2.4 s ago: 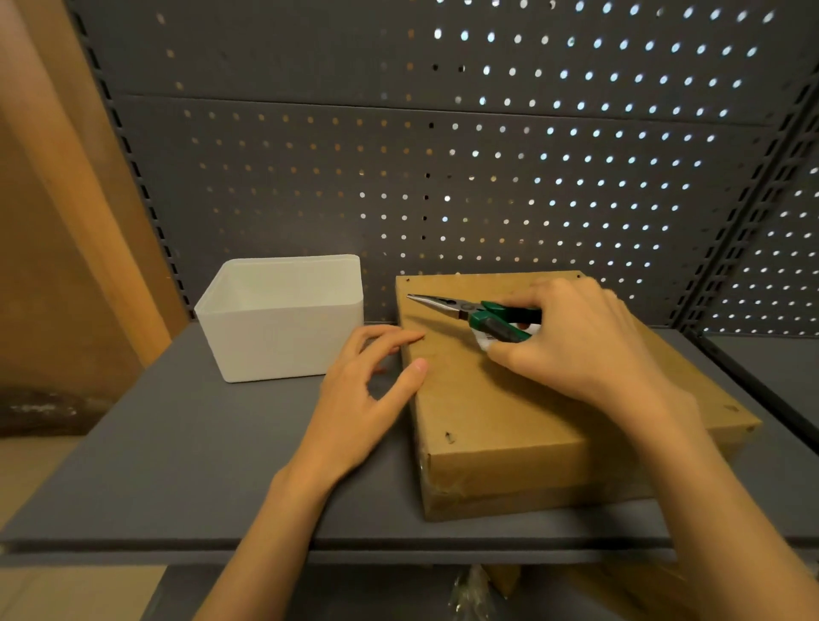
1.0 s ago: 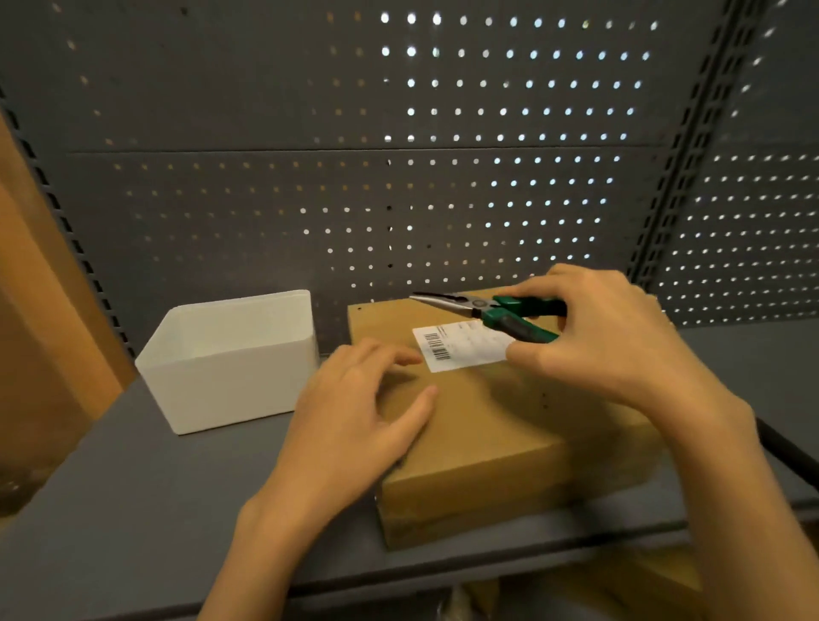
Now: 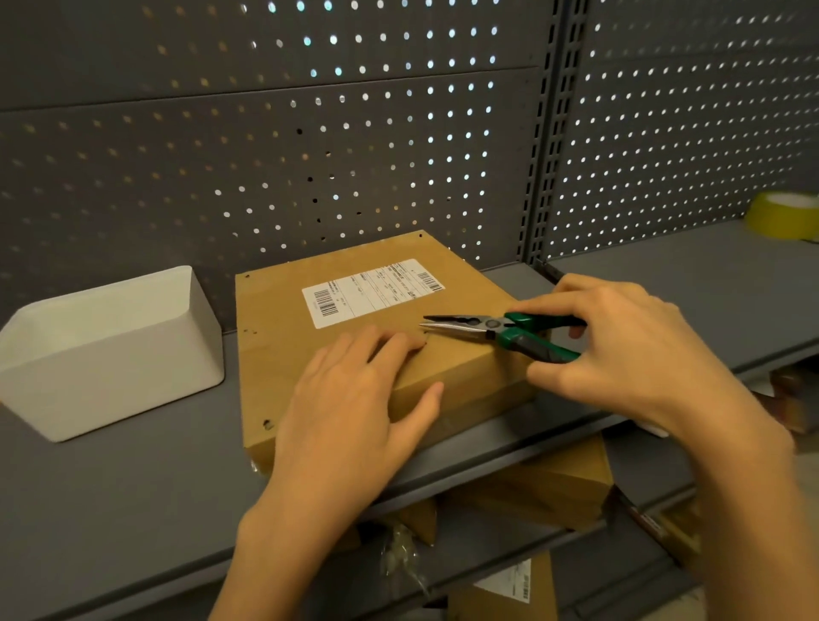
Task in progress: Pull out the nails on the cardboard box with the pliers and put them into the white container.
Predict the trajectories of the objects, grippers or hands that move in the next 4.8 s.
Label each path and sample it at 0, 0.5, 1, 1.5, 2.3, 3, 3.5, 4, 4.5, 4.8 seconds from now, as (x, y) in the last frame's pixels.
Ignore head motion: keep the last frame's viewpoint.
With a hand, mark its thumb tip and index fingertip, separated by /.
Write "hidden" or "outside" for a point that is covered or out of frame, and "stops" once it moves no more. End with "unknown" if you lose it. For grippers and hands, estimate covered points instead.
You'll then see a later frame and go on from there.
green-handled pliers: (496, 330) (476, 327) (480, 305) (469, 301) (451, 296) (453, 286) (454, 283) (464, 291) stops
left hand: (446, 380)/(427, 340) (421, 378)/(407, 346) (440, 349)/(415, 343) stops
right hand: (520, 366)/(492, 305) (499, 356)/(469, 299) (513, 326)/(459, 285) (503, 312)/(443, 277) (483, 292)/(432, 278) (484, 292)/(438, 271) (485, 289)/(433, 267) (487, 295)/(438, 281) (497, 292)/(452, 291) (497, 295)/(450, 289)

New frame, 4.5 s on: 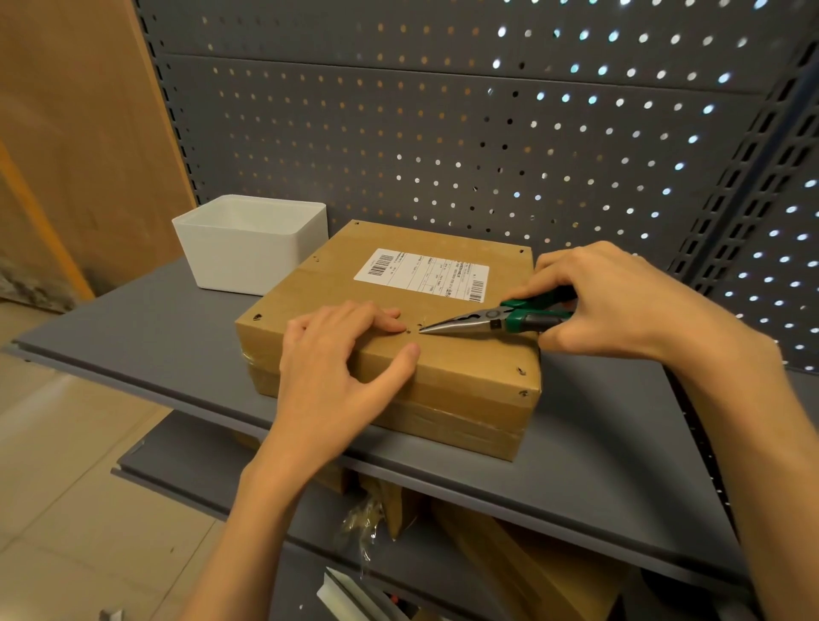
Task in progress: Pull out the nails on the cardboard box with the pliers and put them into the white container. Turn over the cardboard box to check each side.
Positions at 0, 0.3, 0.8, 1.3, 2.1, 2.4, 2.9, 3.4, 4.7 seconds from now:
green-handled pliers: (502, 319) (503, 321) (452, 276) (143, 128) (106, 147) (105, 127) (366, 163) (559, 319) (366, 344)
cardboard box with shipping label: (403, 327) (403, 327) (403, 327) (403, 327) (403, 327) (403, 327) (403, 327) (403, 327) (406, 276)
small metal nail: (420, 329) (419, 329) (396, 285) (281, 201) hidden hidden hidden hidden hidden
left hand: (420, 344)/(410, 331) (419, 346)/(409, 330) (408, 330)/(400, 318) (232, 255)/(223, 263) (207, 232)/(204, 238) (235, 228)/(230, 235) (310, 237)/(306, 239) (332, 241)/(328, 244) (314, 243)/(323, 236)
right hand: (535, 331)/(485, 306) (536, 334)/(486, 303) (501, 302)/(467, 266) (388, 222)/(358, 192) (313, 223)/(308, 193) (325, 214)/(331, 187) (504, 251)/(519, 206) (583, 354)/(622, 336) (487, 277)/(508, 262)

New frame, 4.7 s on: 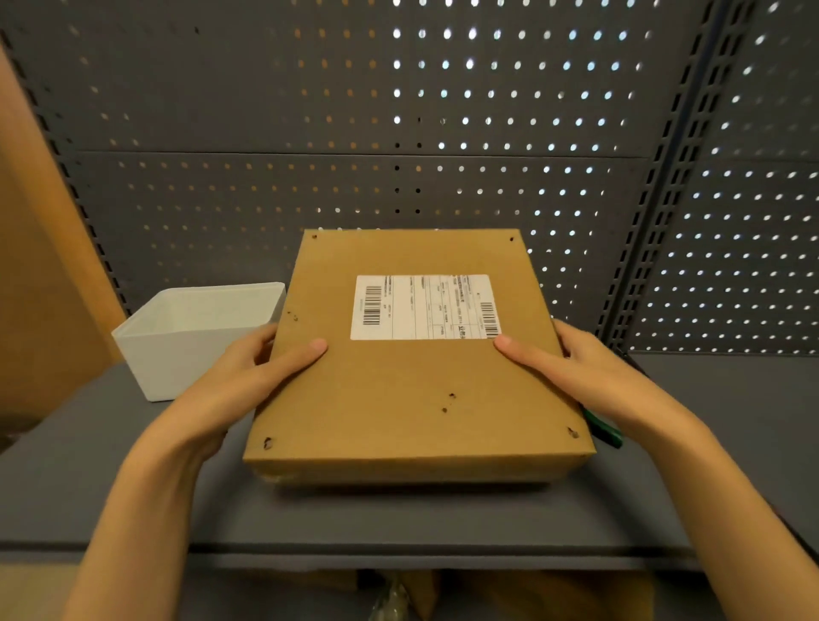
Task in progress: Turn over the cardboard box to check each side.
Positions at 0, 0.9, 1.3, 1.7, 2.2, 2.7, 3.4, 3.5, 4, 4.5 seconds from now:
cardboard box with shipping label: (416, 352) (426, 275) (429, 284) (408, 280) (376, 297) (386, 253) (399, 362) (397, 372) (401, 385) (396, 382)
left hand: (322, 339)/(319, 326) (315, 374)/(256, 287) (299, 361)/(249, 231) (238, 282)/(240, 208) (178, 270)/(240, 291) (218, 275)/(232, 259) (263, 335)/(288, 344) (273, 340)/(297, 351) (290, 350)/(306, 366) (325, 325)/(329, 301)
right hand: (503, 343)/(499, 318) (521, 361)/(565, 268) (510, 381)/(541, 301) (521, 346)/(554, 281) (562, 253)/(506, 264) (532, 268)/(510, 271) (541, 315)/(485, 334) (528, 332)/(484, 348) (509, 357)/(482, 369) (546, 347)/(563, 338)

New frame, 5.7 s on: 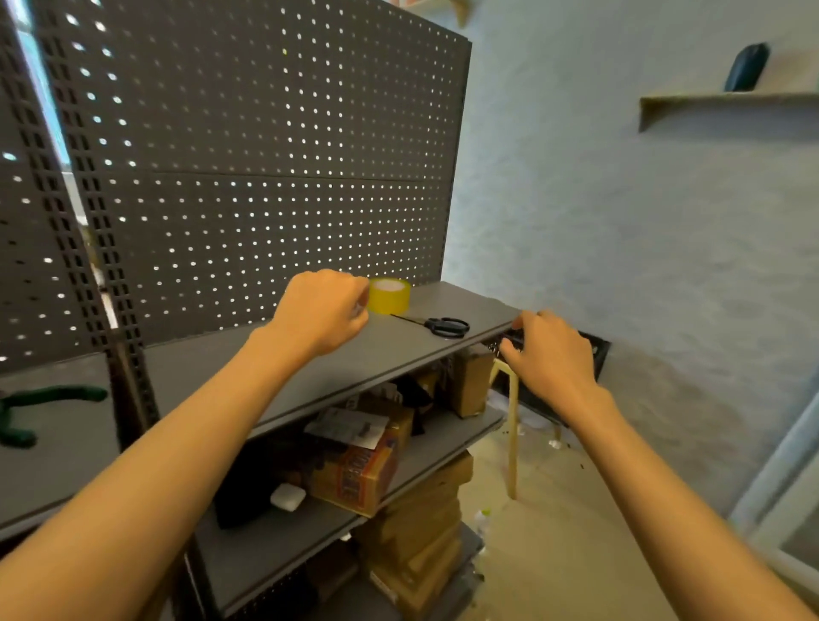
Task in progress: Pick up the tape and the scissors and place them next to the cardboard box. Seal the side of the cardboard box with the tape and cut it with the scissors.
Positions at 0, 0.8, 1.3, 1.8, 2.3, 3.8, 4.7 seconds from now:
yellow tape roll: (388, 296) (398, 295) (384, 295) (351, 270) (233, 312) outside outside
black-handled scissors: (438, 325) (437, 325) (437, 328) (431, 309) (350, 337) outside outside
left hand: (363, 300)/(361, 295) (403, 285)/(397, 279) (404, 302)/(393, 293) (376, 278)/(364, 272) (285, 320)/(256, 299) outside outside
right hand: (505, 330)/(517, 325) (448, 321)/(451, 314) (449, 328)/(451, 328) (442, 310)/(445, 310) (363, 338)/(365, 336) outside outside

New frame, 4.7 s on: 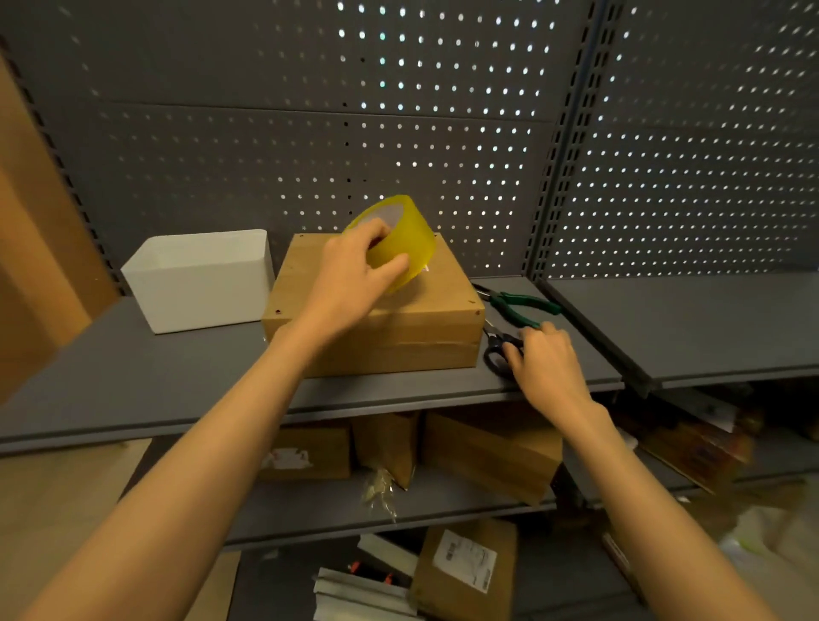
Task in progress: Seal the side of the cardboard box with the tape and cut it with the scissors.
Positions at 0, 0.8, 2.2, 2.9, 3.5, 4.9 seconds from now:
yellow tape roll: (392, 243) (364, 303) (365, 375) (359, 387) (336, 396) (152, 334)
black-handled scissors: (500, 348) (520, 354) stops
left hand: (409, 250)/(398, 251) (364, 311)/(374, 289) (410, 406)/(383, 331) (397, 420)/(383, 351) (358, 379)/(360, 361) (219, 285)/(159, 316)
right hand: (508, 339)/(520, 333) (363, 240)/(353, 228) (350, 316)/(335, 315) (340, 328)/(331, 327) (338, 321)/(335, 319) (259, 244)/(264, 244)

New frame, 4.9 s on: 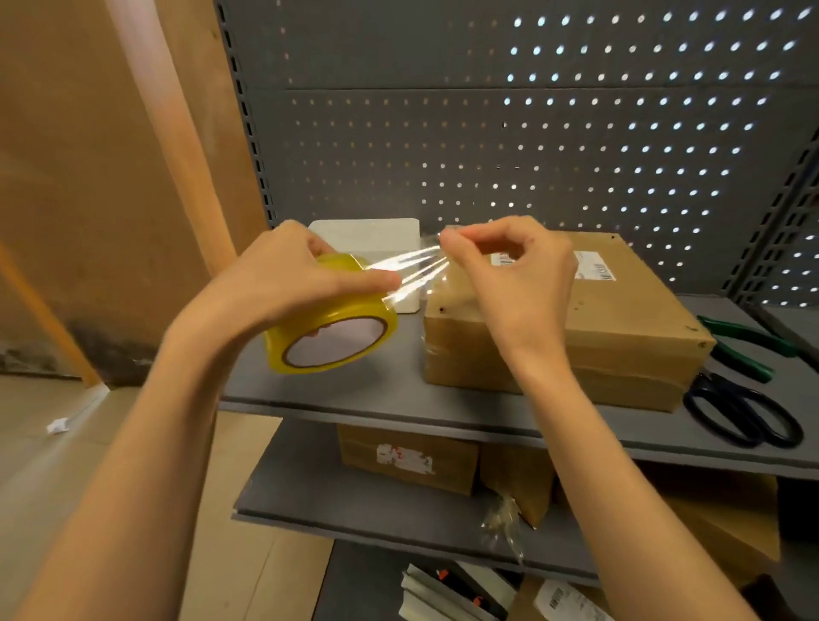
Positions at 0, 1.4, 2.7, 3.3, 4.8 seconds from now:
yellow tape roll: (330, 320) (354, 327) stops
black-handled scissors: (737, 407) (737, 407) (737, 407) (737, 407) (436, 332)
left hand: (404, 276)/(335, 301) (415, 301)/(361, 292) (406, 297)/(411, 290) (410, 297)/(414, 299) (409, 298)/(413, 305)
right hand: (445, 233)/(451, 233) (472, 269)/(472, 263) (409, 323)/(433, 276) (751, 368)/(758, 356) (407, 345)/(433, 363)

